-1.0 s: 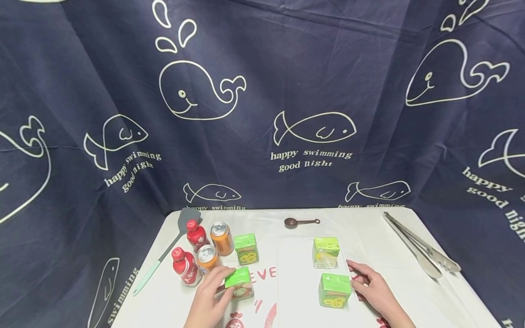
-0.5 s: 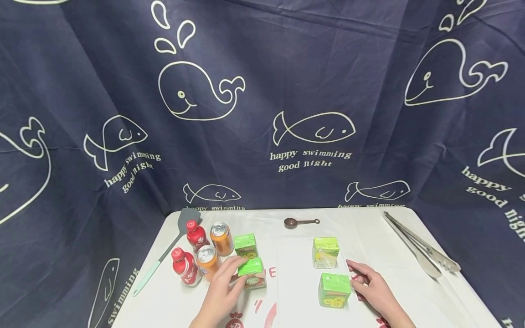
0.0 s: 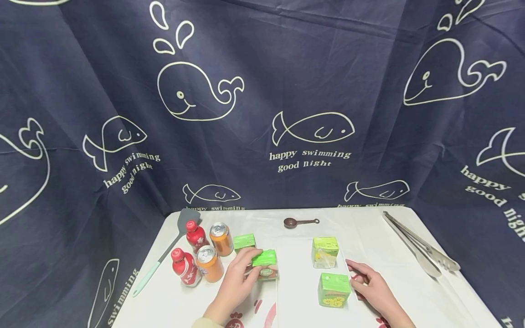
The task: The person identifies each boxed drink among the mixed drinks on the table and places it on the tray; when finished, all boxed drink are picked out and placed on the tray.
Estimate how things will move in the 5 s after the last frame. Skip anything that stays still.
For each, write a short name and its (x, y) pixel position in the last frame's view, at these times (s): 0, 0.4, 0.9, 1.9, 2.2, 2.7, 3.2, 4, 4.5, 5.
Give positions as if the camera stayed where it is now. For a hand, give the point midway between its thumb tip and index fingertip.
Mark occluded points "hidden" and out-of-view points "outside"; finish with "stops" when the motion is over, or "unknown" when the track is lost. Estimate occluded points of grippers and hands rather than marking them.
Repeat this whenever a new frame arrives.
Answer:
green and brown juice box: (266, 265) (273, 260) (283, 255) (290, 251) stops
left hand: (267, 259) (275, 253) (285, 247) (292, 242) (292, 241) (292, 242) (292, 242) (269, 241) (254, 244) (250, 244)

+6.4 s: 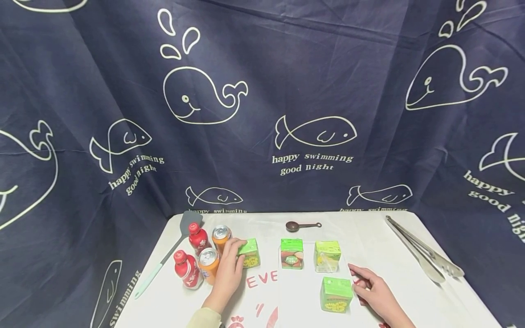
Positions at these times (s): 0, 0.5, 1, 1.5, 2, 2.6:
green juice box with yellow print: (249, 253) (250, 254) (253, 256) (255, 261) (269, 267) (289, 276)
left hand: (250, 250) (251, 251) (252, 252) (255, 256) (269, 261) (290, 270)

